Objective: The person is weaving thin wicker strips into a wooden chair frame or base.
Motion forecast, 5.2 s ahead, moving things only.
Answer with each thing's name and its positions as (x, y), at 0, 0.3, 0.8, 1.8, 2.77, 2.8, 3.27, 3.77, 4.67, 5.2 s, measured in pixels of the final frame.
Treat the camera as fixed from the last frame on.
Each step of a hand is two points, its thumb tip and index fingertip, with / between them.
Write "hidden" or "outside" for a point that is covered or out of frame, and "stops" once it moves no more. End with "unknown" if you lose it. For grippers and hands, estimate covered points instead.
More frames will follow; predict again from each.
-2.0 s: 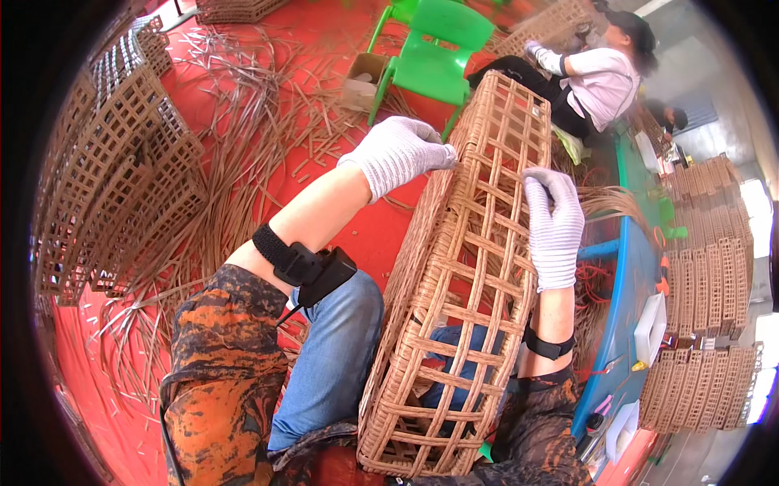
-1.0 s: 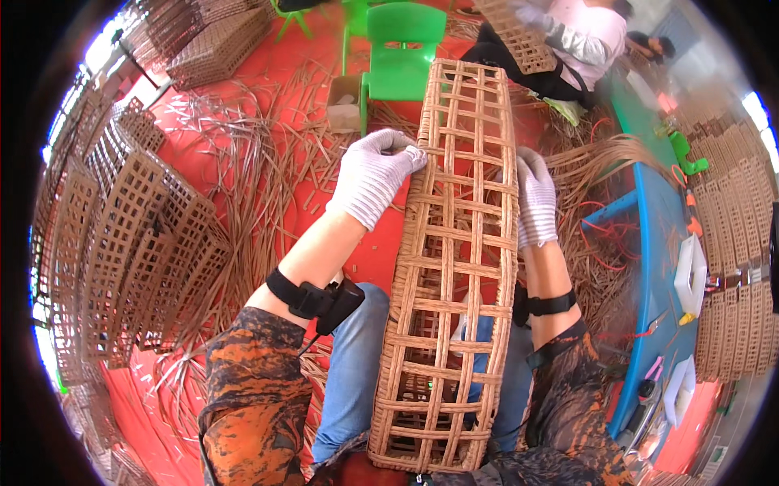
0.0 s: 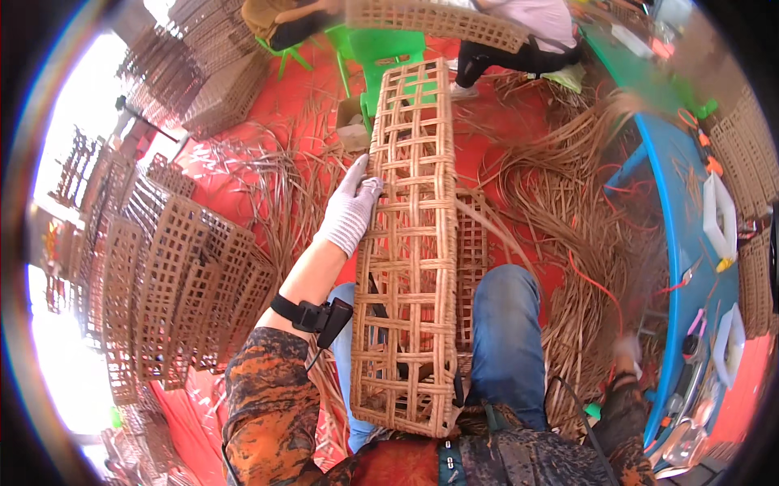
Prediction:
woven wicker basket frame: (408, 249) (404, 253) (410, 260) (404, 264) (401, 289) (401, 291) (402, 276) (406, 280) (394, 268) (390, 251)
long thin wicker strips: (489, 226) (493, 226) (499, 225) (484, 208) (464, 208) (463, 208) (446, 209) stops
left hand: (377, 183)/(367, 157) (362, 234)/(344, 197) (341, 262)/(332, 237) (319, 263)/(318, 247) (313, 259)/(315, 246) (315, 260)/(317, 246) (330, 260)/(325, 245) (350, 372)/(312, 323) (274, 365)/(278, 353) (269, 337)/(253, 323)
right hand: (619, 339)/(624, 340) (439, 195)/(434, 178) (601, 281)/(597, 284) (589, 239)/(587, 240) (395, 261)/(393, 250) (386, 265)/(384, 256) (409, 268)/(410, 265) (424, 209)/(442, 174) (495, 255)/(504, 246) (503, 237)/(510, 240)

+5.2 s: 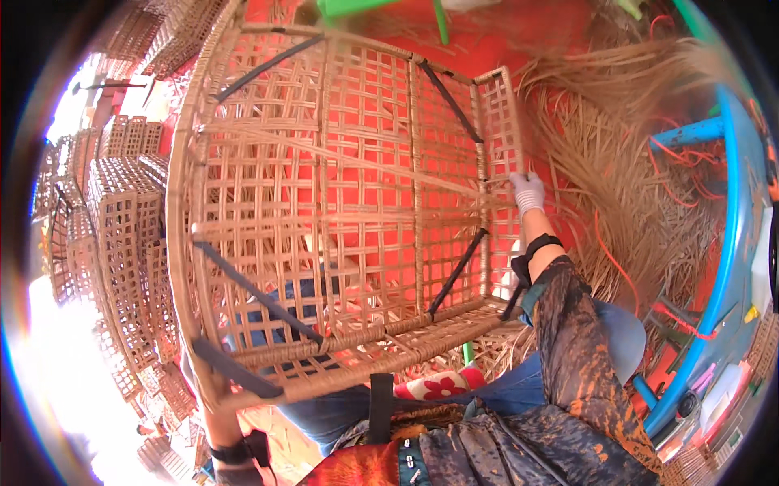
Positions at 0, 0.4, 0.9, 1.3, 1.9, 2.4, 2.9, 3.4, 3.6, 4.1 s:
woven wicker basket frame: (347, 207) (354, 117) (175, 224) (240, 295) (301, 356) (362, 398) (364, 401) (356, 403) (360, 411) outside
long thin wicker strips: (347, 159) (347, 159) (347, 159) (347, 159) (347, 159) (347, 159) (491, 75) (531, 205) (514, 200) (434, 177)
left hand: (210, 348)/(197, 325) (215, 278)/(230, 263) (375, 373)/(381, 355) (206, 356)/(159, 329) (300, 450)/(258, 438) (317, 441)/(290, 424) (309, 448)/(290, 428) (326, 453)/(294, 430) (332, 457)/(298, 433) outside
right hand: (512, 173)/(520, 176) (650, 33)/(665, 43) unknown

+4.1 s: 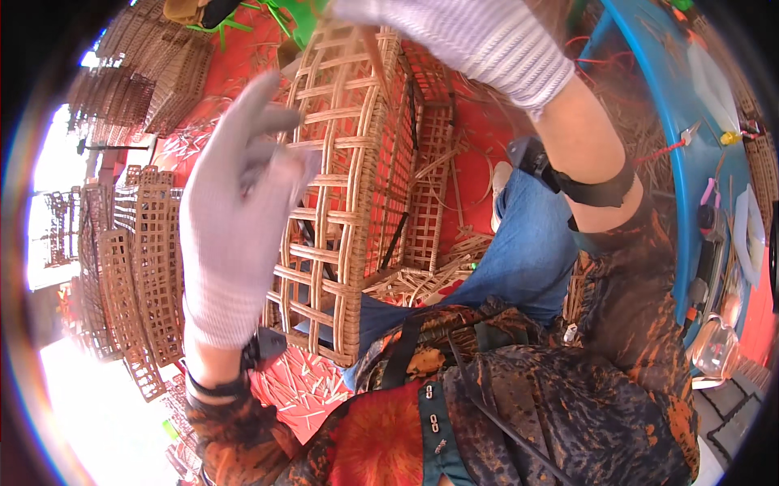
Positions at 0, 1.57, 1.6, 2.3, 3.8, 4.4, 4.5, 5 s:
long thin wicker strips: (376, 61) (400, 34) (400, 32) (372, 125) (314, 135) (323, 167) (313, 157) (262, 113)
left hand: (283, 159)/(272, 101) (404, 69)/(418, 60) (410, 71)/(424, 64) (322, 11)/(375, 93) (132, 124)/(196, 149) (104, 187)/(159, 212) (99, 175)/(149, 200) unknown
right hand: (349, 6)/(370, 13) (395, 29)/(372, 26) (387, 7)/(359, 6) (393, 119)/(395, 112) (514, 19)/(517, 13) (411, 143)/(406, 144) (408, 150)/(394, 153) (423, 146)/(408, 150)

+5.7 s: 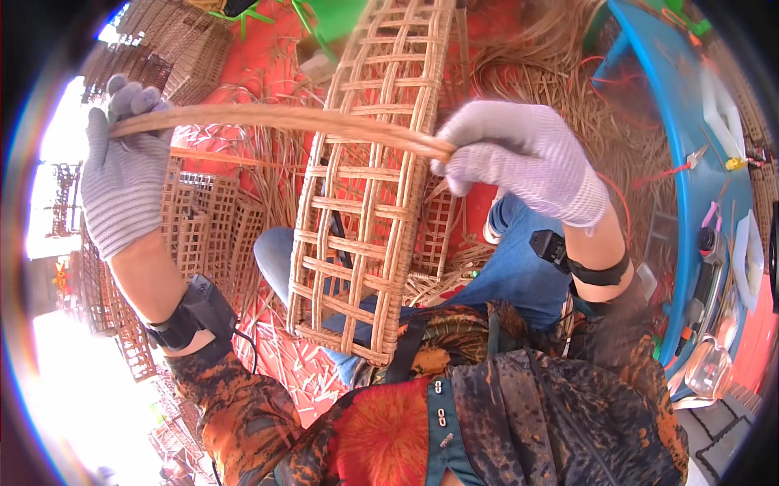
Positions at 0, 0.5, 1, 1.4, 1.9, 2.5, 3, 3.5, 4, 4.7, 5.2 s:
woven wicker basket frame: (375, 182) (375, 182) (375, 182) (375, 182) (375, 182) (371, 171) (390, 170) (385, 165) (384, 166) (390, 167) (393, 175)
long thin wicker strips: (292, 118) (333, 69) (281, 64) (314, 120) (340, 131) hidden hidden hidden hidden (520, 199) (301, 114)
left hand: (91, 115)/(127, 68) (99, 156)/(108, 132) (157, 35)/outside (132, 174)/(146, 143) (413, 159)/(462, 178) (300, 167)/(313, 146) (324, 163)/(330, 145) (337, 155)/(339, 146) (342, 147)/(343, 136) (341, 128)/(342, 123) (257, 105)/(273, 102)
right hand: (450, 166)/(437, 165) (638, 134)/(630, 132) (383, 103)/(378, 105) (615, 137)/(613, 138) (298, 103)/(287, 99) (478, 116)/(483, 123) (396, 123)/(388, 124) (393, 131)/(382, 119) (380, 121)/(364, 118) (376, 130)/(366, 133) (485, 65)/(486, 66)

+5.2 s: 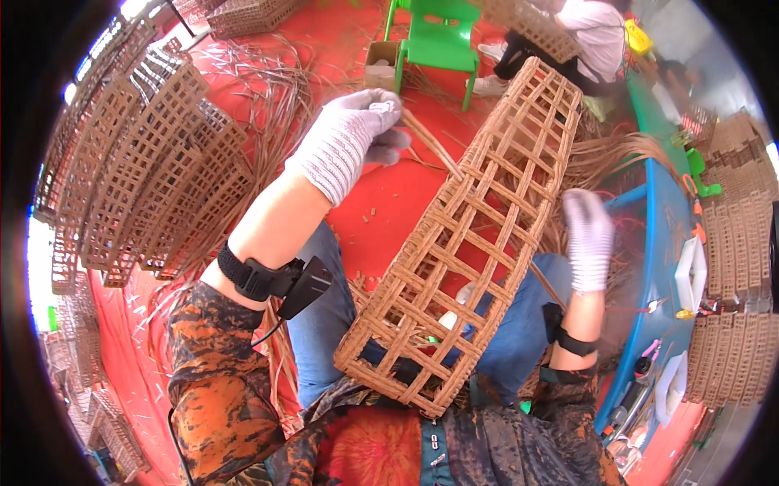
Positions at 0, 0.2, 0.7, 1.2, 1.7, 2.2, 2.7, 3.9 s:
long thin wicker strips: (432, 143) (467, 129) (500, 158) (499, 168) (479, 158) (470, 176) stops
left hand: (401, 101)/(408, 108) (450, 90)/(465, 110) (448, 159)/(459, 161) (455, 187)/(473, 171) (460, 187)/(474, 174) (460, 190)/(473, 181) (456, 187)/(462, 184) (461, 190)/(461, 181)
right hand: (571, 194)/(568, 193) (547, 177)/(546, 146) (509, 100)/(492, 71) (512, 137)/(482, 127) (482, 158)/(461, 150) (486, 163)/(468, 160) (482, 163)/(470, 157) (462, 161)/(463, 155)

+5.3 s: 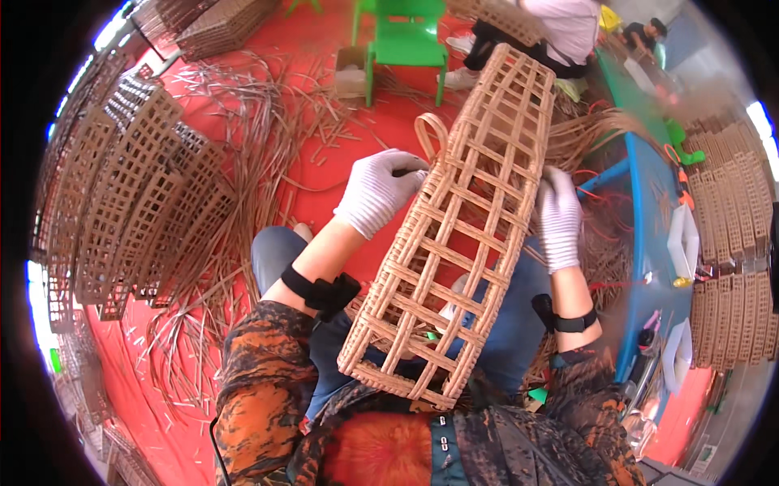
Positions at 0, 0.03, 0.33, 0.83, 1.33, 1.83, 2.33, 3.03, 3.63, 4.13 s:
woven wicker basket frame: (456, 231) (456, 230) (458, 237) (463, 251) (457, 248) (457, 248) (461, 249) (461, 248) (458, 249) (448, 248)
long thin wicker strips: (430, 131) (430, 130) (443, 135) (478, 129) (467, 124) (467, 124) (472, 122) (469, 121) (464, 116) (473, 117)
left hand: (423, 177)/(422, 167) (423, 177)/(423, 166) (432, 179)/(436, 161) (437, 191)/(433, 182) (435, 192)/(434, 174) (434, 183)/(431, 168) (423, 175)/(435, 163) (436, 182)/(440, 167) (438, 182)/(436, 173) (440, 179)/(441, 162)
right hand: (544, 182)/(537, 173) (551, 179)/(547, 168) (532, 164)/(529, 156) (556, 167)/(546, 162) (554, 163)/(546, 160) (549, 161)/(539, 160) stops

